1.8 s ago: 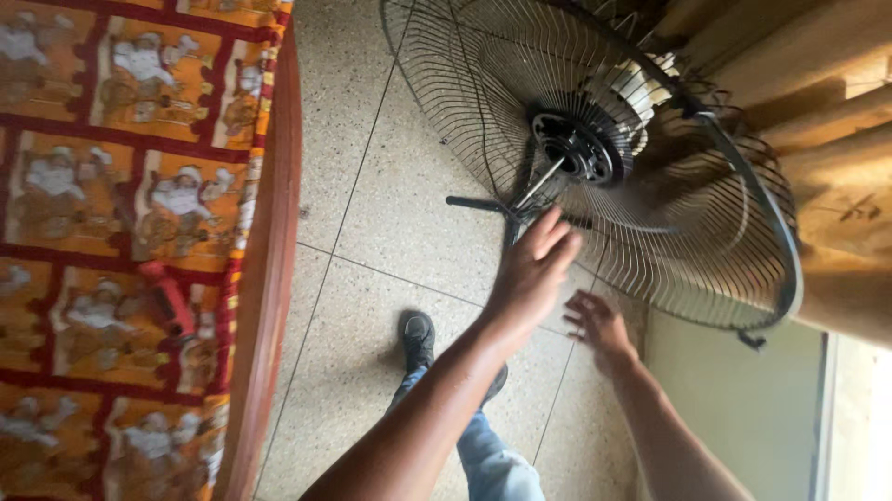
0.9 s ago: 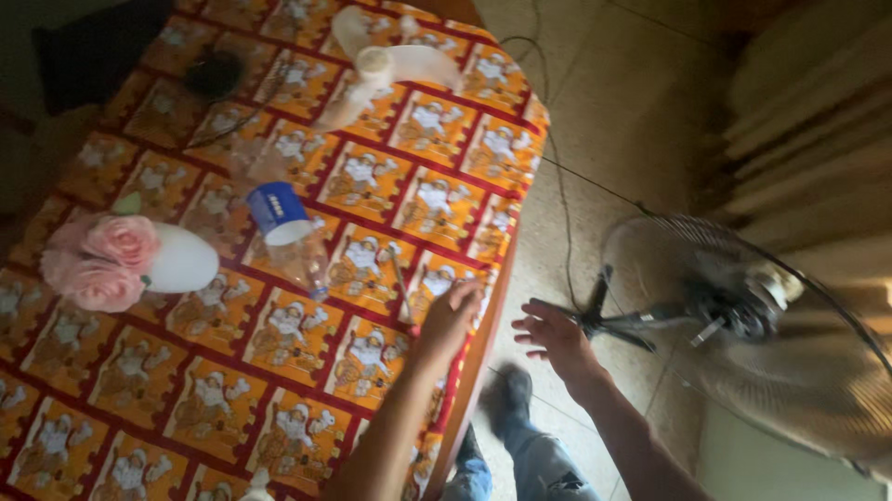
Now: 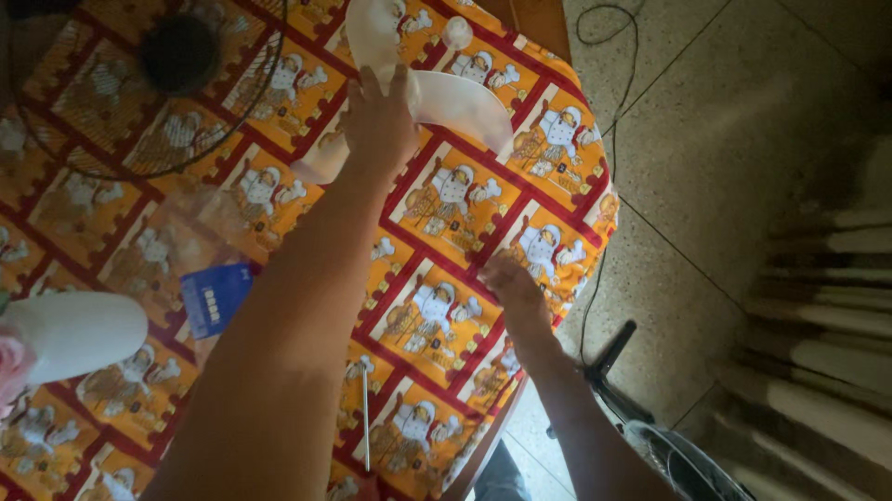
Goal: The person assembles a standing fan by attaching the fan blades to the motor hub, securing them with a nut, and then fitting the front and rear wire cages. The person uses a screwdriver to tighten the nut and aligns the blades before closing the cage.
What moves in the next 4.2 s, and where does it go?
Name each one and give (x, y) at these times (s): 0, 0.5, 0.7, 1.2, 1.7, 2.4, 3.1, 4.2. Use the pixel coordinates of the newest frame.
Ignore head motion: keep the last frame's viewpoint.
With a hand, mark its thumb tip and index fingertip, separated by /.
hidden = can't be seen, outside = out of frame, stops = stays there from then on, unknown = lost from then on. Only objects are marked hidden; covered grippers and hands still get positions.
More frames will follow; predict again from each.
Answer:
white three-blade fan propeller: (401, 92) (430, 84) (585, 245) outside outside outside outside outside
black standing fan with rear wire cage: (676, 466) (676, 466) (676, 466) (676, 466) (676, 466) (676, 466) outside outside
left hand: (413, 127)/(399, 68) (436, 125)/(416, 41) (596, 249)/(546, 150) outside outside outside outside outside
right hand: (492, 274)/(486, 269) (495, 298)/(494, 282) (543, 368)/(540, 342) outside outside outside outside outside

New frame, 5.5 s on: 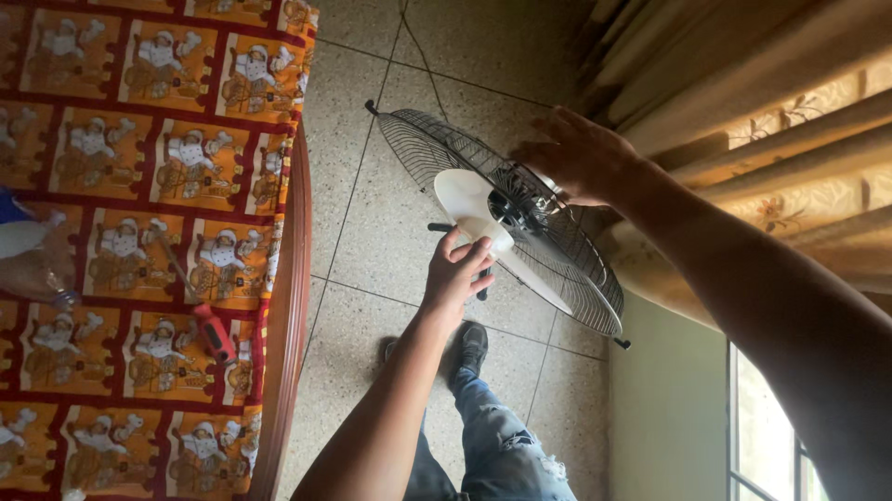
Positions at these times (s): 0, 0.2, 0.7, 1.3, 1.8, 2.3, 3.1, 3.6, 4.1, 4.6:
small white blade nut: hidden hidden hidden hidden hidden hidden hidden (208, 56) (352, 242) (425, 303)
black standing fan with rear wire cage: (519, 206) (520, 207) (527, 209) (525, 201) (492, 258) stops
left hand: (486, 244)/(466, 229) (489, 245)/(469, 231) (488, 235)/(475, 231) (456, 234)/(463, 234) (331, 284)/(351, 266) (160, 230)/(187, 215) (237, 183)/(208, 157) (209, 147)/(206, 139) (330, 248)/(357, 243) (431, 318)/(431, 293)
right hand: (560, 211)/(512, 153) (561, 211)/(515, 160) (568, 216)/(527, 163) (579, 188)/(531, 138) (515, 93)/(528, 1) (174, 196)/(187, 166) (191, 11)/outside (197, 34)/(201, 26) (354, 253)/(367, 227) (441, 351)/(450, 323)

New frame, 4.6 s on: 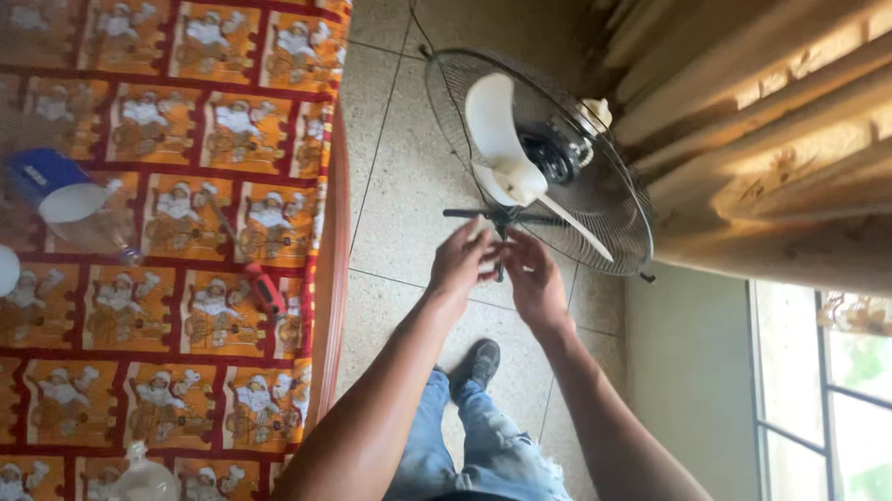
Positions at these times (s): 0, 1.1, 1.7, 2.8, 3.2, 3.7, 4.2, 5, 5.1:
small white blade nut: (478, 227) (505, 195) stops
left hand: (488, 235)/(481, 221) (512, 201)/(498, 192) (500, 193)/(493, 190) (506, 194)/(503, 193) (510, 198)/(501, 194) (514, 201)/(501, 191) (513, 202)/(496, 194) (495, 194)/(500, 196) (497, 195)/(499, 193)
right hand: (506, 255)/(509, 231) (557, 214)/(545, 200) (557, 213)/(541, 201) (549, 200)/(544, 165) (549, 201)/(540, 164) stops

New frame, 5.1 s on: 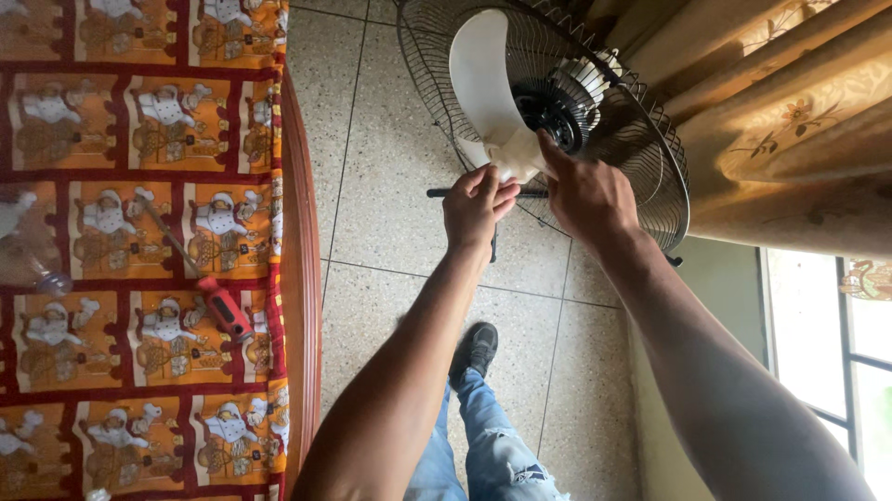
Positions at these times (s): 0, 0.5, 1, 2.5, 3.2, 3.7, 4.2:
white three-blade fan propeller: (516, 150) (516, 146) (516, 151) (516, 159) (527, 174) (525, 173) (495, 197)
small white blade nut: (500, 171) (497, 166) (499, 169) (499, 212) (506, 204) (512, 213) hidden
black standing fan with rear wire cage: (552, 117) (552, 117) (552, 117) (558, 119) (573, 123) (577, 124) (563, 126)
left hand: (494, 168)/(496, 164) (513, 179)/(480, 154) (513, 180)/(490, 164) (491, 161)/(499, 167) (513, 153)/(527, 179) (528, 171)/(516, 175) (506, 206)/(471, 195)
right hand: (555, 172)/(540, 127) (552, 172)/(539, 128) (550, 176)/(540, 129) (620, 96)/(610, 33) (633, 141)/(600, 91) (624, 109)/(626, 51) (629, 116)/(615, 71)

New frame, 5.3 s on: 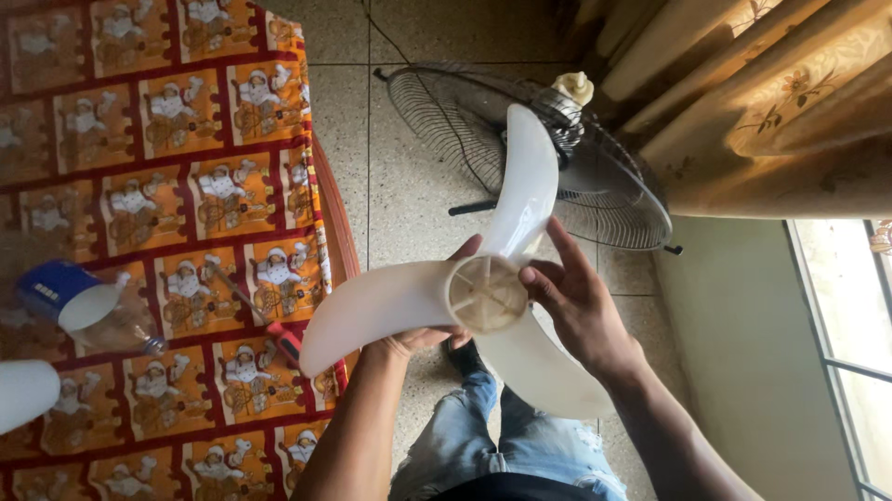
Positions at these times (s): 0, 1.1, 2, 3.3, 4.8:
white three-blade fan propeller: (486, 294) (476, 295) (502, 218) (510, 185) (508, 176)
black standing fan with rear wire cage: (557, 143) (557, 143) (557, 143) (544, 128) (535, 128)
left hand: (449, 333)/(475, 242) (445, 324)/(469, 308) (508, 226)/(485, 207) (528, 197)/(492, 180) (511, 176)/(493, 176)
right hand: (527, 274)/(549, 215) (508, 281)/(494, 279) (547, 177)/(537, 181) (555, 184)/(549, 175) (555, 104)/(532, 95)

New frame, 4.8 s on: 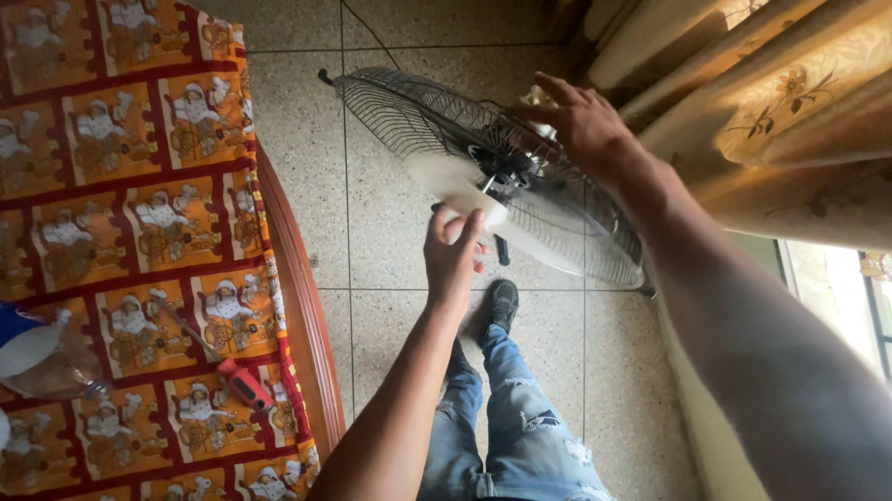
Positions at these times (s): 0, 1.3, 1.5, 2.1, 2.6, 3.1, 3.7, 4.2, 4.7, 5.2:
white three-blade fan propeller: (477, 207) (456, 236) (455, 230) (465, 237) (467, 230) (470, 224) (470, 231) (472, 233) (487, 204) (495, 201)
small white blade nut: hidden hidden (453, 273) (459, 278) (462, 276) (467, 273) hidden hidden hidden (488, 245)
black standing fan with rear wire cage: (506, 160) (515, 165) (512, 179) (512, 179) (512, 179) (512, 179) (516, 195) (510, 189) (512, 183) (519, 180)
left hand: (478, 214)/(462, 202) (445, 242)/(435, 222) (447, 239)/(440, 216) (454, 243)/(452, 218) (460, 239)/(455, 219) (462, 234)/(458, 218) (467, 243)/(459, 224) (464, 246)/(459, 228) (487, 208)/(468, 201) (457, 192)/(500, 212)
right hand: (534, 122)/(509, 108) (521, 156)/(509, 116) (597, 130)/(594, 85) (533, 222)/(540, 201) (530, 242)/(554, 197) (532, 220)/(587, 170) (642, 224)/(606, 208) (629, 228)/(595, 218) (622, 237)/(591, 232) (635, 241)/(605, 234)

